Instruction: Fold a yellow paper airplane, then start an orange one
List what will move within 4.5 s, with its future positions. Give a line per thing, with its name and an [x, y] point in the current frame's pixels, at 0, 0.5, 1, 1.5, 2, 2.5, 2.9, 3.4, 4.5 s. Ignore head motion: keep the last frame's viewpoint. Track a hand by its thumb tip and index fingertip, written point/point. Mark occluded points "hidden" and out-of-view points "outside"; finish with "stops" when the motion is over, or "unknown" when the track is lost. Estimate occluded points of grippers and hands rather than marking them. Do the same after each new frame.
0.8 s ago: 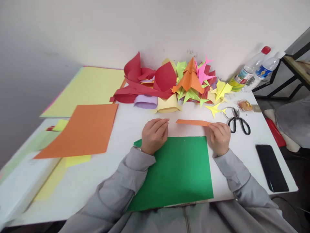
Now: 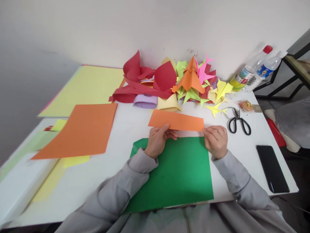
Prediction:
small creased orange paper sheet: [177, 121] [187, 142] [191, 147] [188, 149] [188, 149] [190, 149] [190, 150] [190, 150] [188, 143]
left hand: [172, 124]/[173, 131] [179, 135]/[179, 142] [184, 136]/[184, 127] [189, 144]/[189, 127] [187, 143]/[189, 127] [190, 146]/[191, 134] [189, 145]/[191, 135] [189, 142]/[190, 137] [176, 135]/[181, 130]
right hand: [206, 133]/[201, 132] [204, 130]/[199, 131] [195, 149]/[194, 148] [189, 154]/[198, 155] [191, 153]/[201, 155] [190, 153]/[201, 154] [191, 149]/[202, 154] [198, 140]/[201, 140] [200, 135]/[203, 124]

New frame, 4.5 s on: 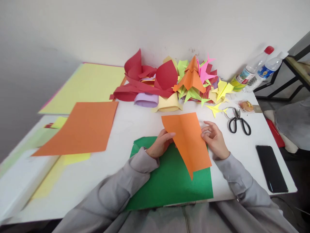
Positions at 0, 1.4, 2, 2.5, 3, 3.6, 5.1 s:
small creased orange paper sheet: [188, 142] [191, 150] [192, 145] [189, 146] [188, 147] [188, 148] [189, 150]
left hand: [177, 134]/[182, 129] [184, 141]/[189, 136] [185, 135]/[188, 130] [182, 135]/[188, 132] [179, 130]/[179, 120] [180, 131]/[177, 114] [182, 139]/[188, 135]
right hand: [201, 134]/[203, 123] [198, 134]/[196, 125] [198, 130]/[188, 124] [194, 133]/[188, 128] [193, 134]/[188, 132] stops

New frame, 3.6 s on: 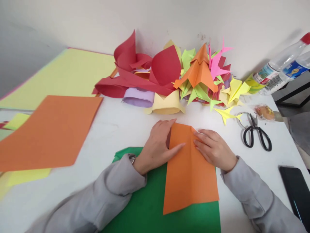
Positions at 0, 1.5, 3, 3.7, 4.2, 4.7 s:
left hand: [181, 141]/[178, 119] [183, 153]/[192, 147] [182, 153]/[195, 146] stops

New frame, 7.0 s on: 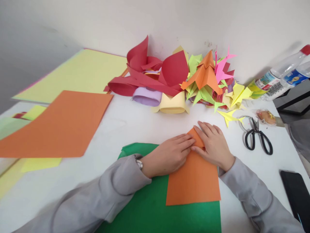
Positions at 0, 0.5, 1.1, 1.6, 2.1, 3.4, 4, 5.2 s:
right hand: [191, 146]/[194, 128] [198, 140]/[194, 127] stops

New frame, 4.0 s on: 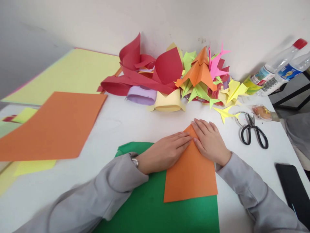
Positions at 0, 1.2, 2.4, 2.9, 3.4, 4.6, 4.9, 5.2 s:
left hand: [184, 150]/[194, 143] [185, 150]/[195, 143] [186, 149]/[193, 144] [187, 149]/[194, 146] [185, 151]/[190, 148] [184, 141]/[189, 135] [180, 146]/[185, 139] [173, 152]/[183, 145]
right hand: [195, 137]/[192, 123] [195, 136]/[190, 125] [210, 149]/[206, 141] [200, 143]/[193, 138] [198, 145]/[189, 142] stops

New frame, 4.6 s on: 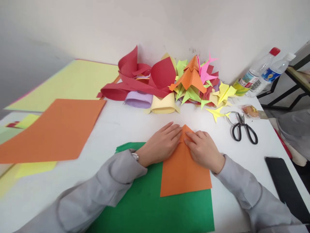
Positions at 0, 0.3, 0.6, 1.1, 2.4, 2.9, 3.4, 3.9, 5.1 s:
left hand: [178, 140]/[183, 134] [174, 144]/[180, 138] [168, 150]/[178, 144] [160, 157]/[171, 153] [178, 137]/[186, 130] [180, 136]/[187, 129] [180, 136]/[189, 129] [178, 136]/[184, 126] [178, 135]/[184, 126]

